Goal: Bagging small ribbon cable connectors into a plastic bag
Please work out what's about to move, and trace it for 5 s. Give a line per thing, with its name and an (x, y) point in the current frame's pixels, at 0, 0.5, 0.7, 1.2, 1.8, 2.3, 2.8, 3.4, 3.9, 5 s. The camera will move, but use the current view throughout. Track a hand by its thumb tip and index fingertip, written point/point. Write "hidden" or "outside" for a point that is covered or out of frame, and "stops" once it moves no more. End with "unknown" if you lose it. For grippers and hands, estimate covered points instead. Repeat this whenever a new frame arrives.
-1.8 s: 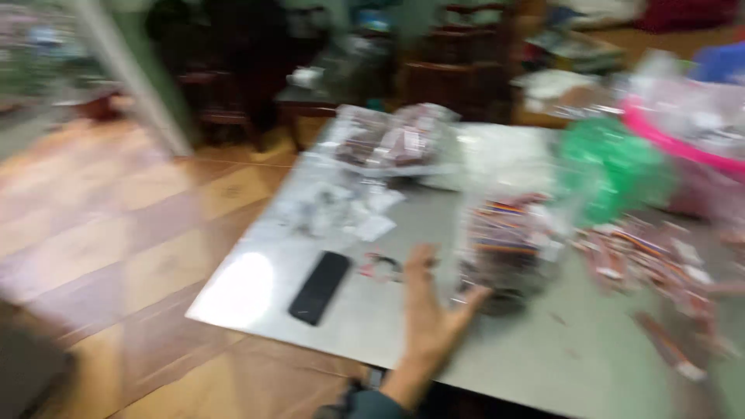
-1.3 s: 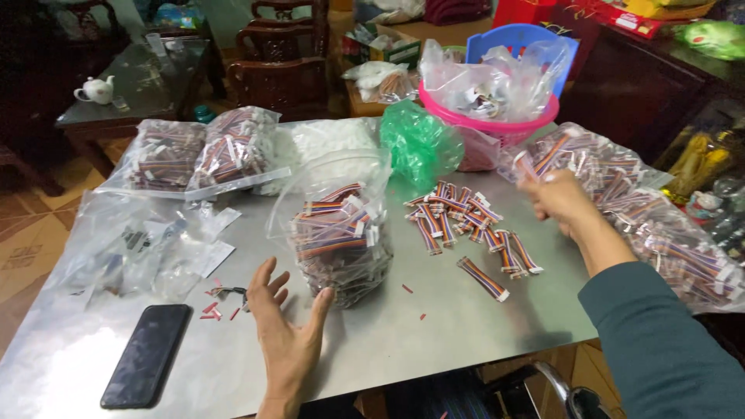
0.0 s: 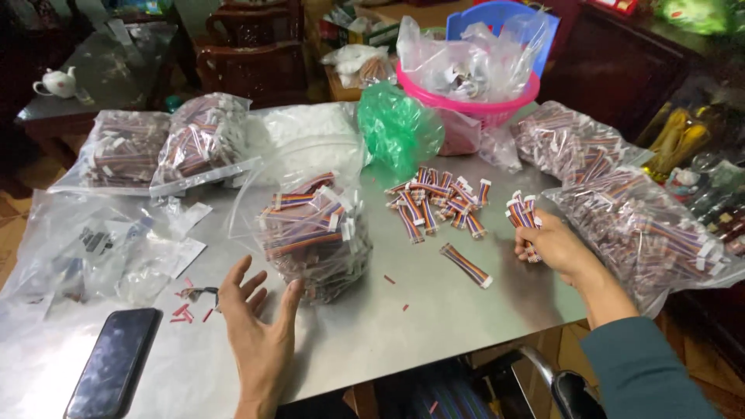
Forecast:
bunch of striped ribbon cables: (524, 221) (498, 186) (488, 190) (526, 193) (487, 269) (442, 179) (428, 181) (450, 178) (489, 159) (467, 163)
left hand: (295, 285)/(248, 259) (292, 287)/(246, 260) (292, 287)/(248, 259) (294, 285)/(251, 260) (289, 283)/(254, 261) (289, 285)/(254, 263) (290, 283)/(259, 259) (286, 282)/(255, 259) (287, 281)/(258, 260) (288, 280)/(263, 258)
right hand: (520, 237)/(518, 235) (477, 188)/(499, 203) (481, 199)/(496, 201) (519, 194)/(516, 196) (497, 280)/(477, 278) (449, 191)/(455, 193) (414, 199)/(442, 190) (442, 198)/(474, 200) (477, 178)/(493, 182) (455, 176)/(469, 168)

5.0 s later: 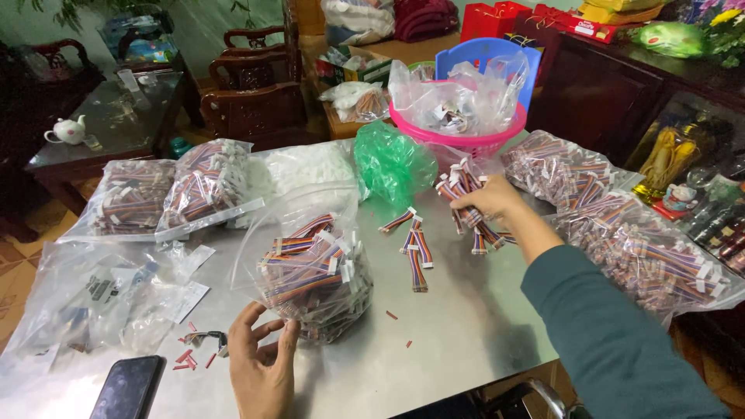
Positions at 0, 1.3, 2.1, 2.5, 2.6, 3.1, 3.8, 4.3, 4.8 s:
bunch of striped ribbon cables: (462, 194) (463, 255) (447, 247) (438, 245) (429, 244) (426, 268) (409, 266) (422, 266) (412, 262)
left hand: (291, 323)/(266, 300) (418, 315)/(426, 305) (475, 258)/(434, 239) (457, 257)/(439, 253) (446, 258)/(436, 258) (440, 279)/(432, 267) (446, 266)/(439, 263) (448, 265)/(435, 252) (443, 266)/(433, 263)
right hand: (452, 207)/(465, 199) (449, 247)/(445, 243) (449, 248)/(433, 248) (470, 238)/(421, 236) (475, 234)/(415, 231) (441, 234)/(418, 224) (437, 243)/(428, 237) (434, 238)/(430, 229) (463, 237)/(462, 235)

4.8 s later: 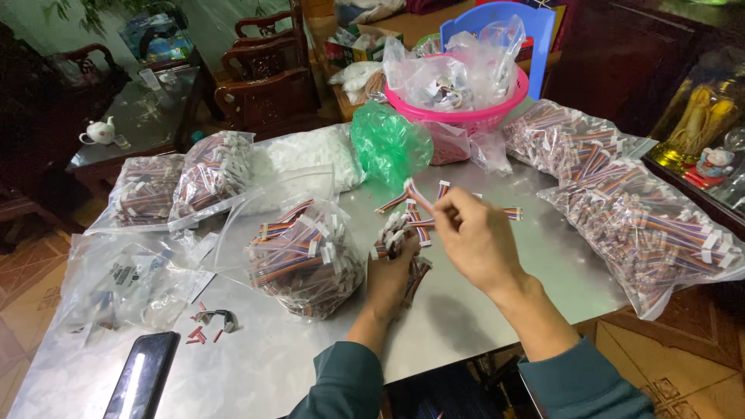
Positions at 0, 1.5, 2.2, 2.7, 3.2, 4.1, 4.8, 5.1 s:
bunch of striped ribbon cables: (396, 241) (397, 242) (392, 215) (291, 193) (295, 208) (289, 223) (303, 223) (312, 229)
left hand: (425, 243)/(418, 241) (434, 240)/(422, 236) (407, 220)/(397, 190) (283, 223)/(275, 219) (288, 213)/(277, 198) (268, 198)/(271, 196) (302, 219)/(293, 221) (313, 226)/(312, 215)
right hand: (439, 214)/(437, 212) (415, 222)/(424, 232) (431, 217)/(419, 227) (415, 233)/(413, 242) (415, 239)/(414, 239) (418, 246)/(416, 240) (420, 249)/(419, 243) (410, 238)/(405, 227)

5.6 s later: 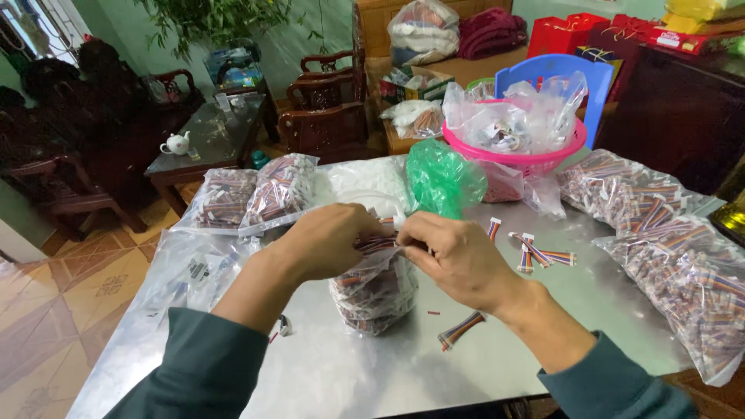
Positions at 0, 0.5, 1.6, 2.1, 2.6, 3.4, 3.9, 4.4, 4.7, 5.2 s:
clear plastic bag of ribbon cables: (374, 274) (376, 273) (366, 282) (357, 280) stops
left hand: (356, 253)/(389, 240) (347, 249)/(381, 240) (374, 326)/(343, 278) (366, 323)/(343, 275) stops
right hand: (403, 247)/(405, 249) (426, 256)/(428, 262) (400, 241)/(382, 253) (345, 239)/(340, 239) (336, 206)/(329, 206) (352, 237)/(347, 232) (328, 238)/(328, 237) (347, 222)/(343, 225) (329, 199)/(321, 199) (360, 236)/(342, 240)

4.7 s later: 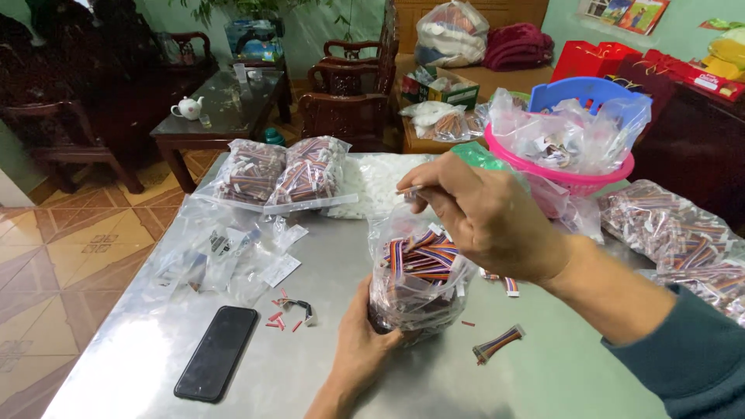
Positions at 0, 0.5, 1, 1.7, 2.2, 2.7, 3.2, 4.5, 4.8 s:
clear plastic bag of ribbon cables: (419, 277) (421, 277) (417, 280) (419, 283) (422, 286) (421, 284) (429, 284) (416, 279) (410, 265)
left hand: (414, 324)/(390, 268) (415, 325)/(394, 270) (417, 324)/(392, 268) (416, 325)/(393, 271) (415, 327)/(393, 270) (415, 327)/(394, 270) (417, 328)/(399, 271) (404, 324)/(393, 290) (396, 321)/(383, 278)
right hand: (423, 189)/(414, 188) (433, 234)/(410, 235) (413, 247)/(390, 249) (409, 252)/(392, 257) (419, 261)/(412, 260) (426, 262)/(417, 256) (431, 261)/(434, 259) (442, 243)/(442, 243) (534, 207)/(529, 212)

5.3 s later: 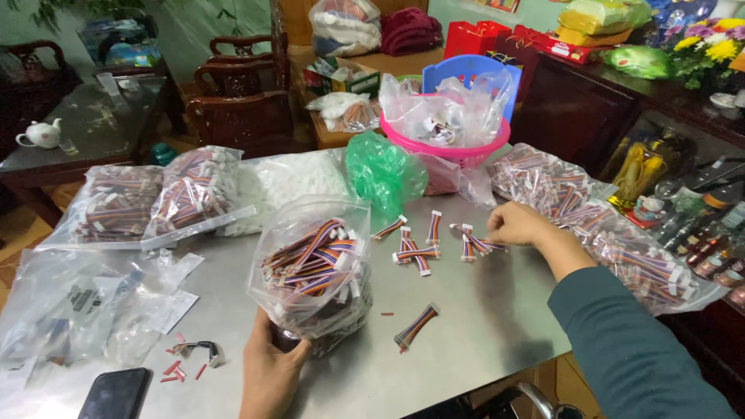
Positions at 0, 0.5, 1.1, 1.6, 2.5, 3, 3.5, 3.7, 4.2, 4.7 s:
clear plastic bag of ribbon cables: (314, 277) (311, 275) (314, 271) (317, 276) (321, 274) (319, 276) (318, 276) (316, 276) (327, 277) (327, 286)
small bunch of striped ribbon cables: (480, 242) (476, 233) (440, 218) (431, 217) (396, 221) (385, 237) (404, 273) (420, 313) (422, 241) (306, 257)
right hand: (488, 238)/(490, 232) (485, 246)/(488, 240) (429, 217)/(459, 224) (439, 225)/(439, 229) (413, 230)/(406, 221) (397, 239)/(390, 241) (406, 294)/(407, 286) (431, 334)/(439, 316) (436, 257)/(410, 252) (339, 259)/(316, 254)

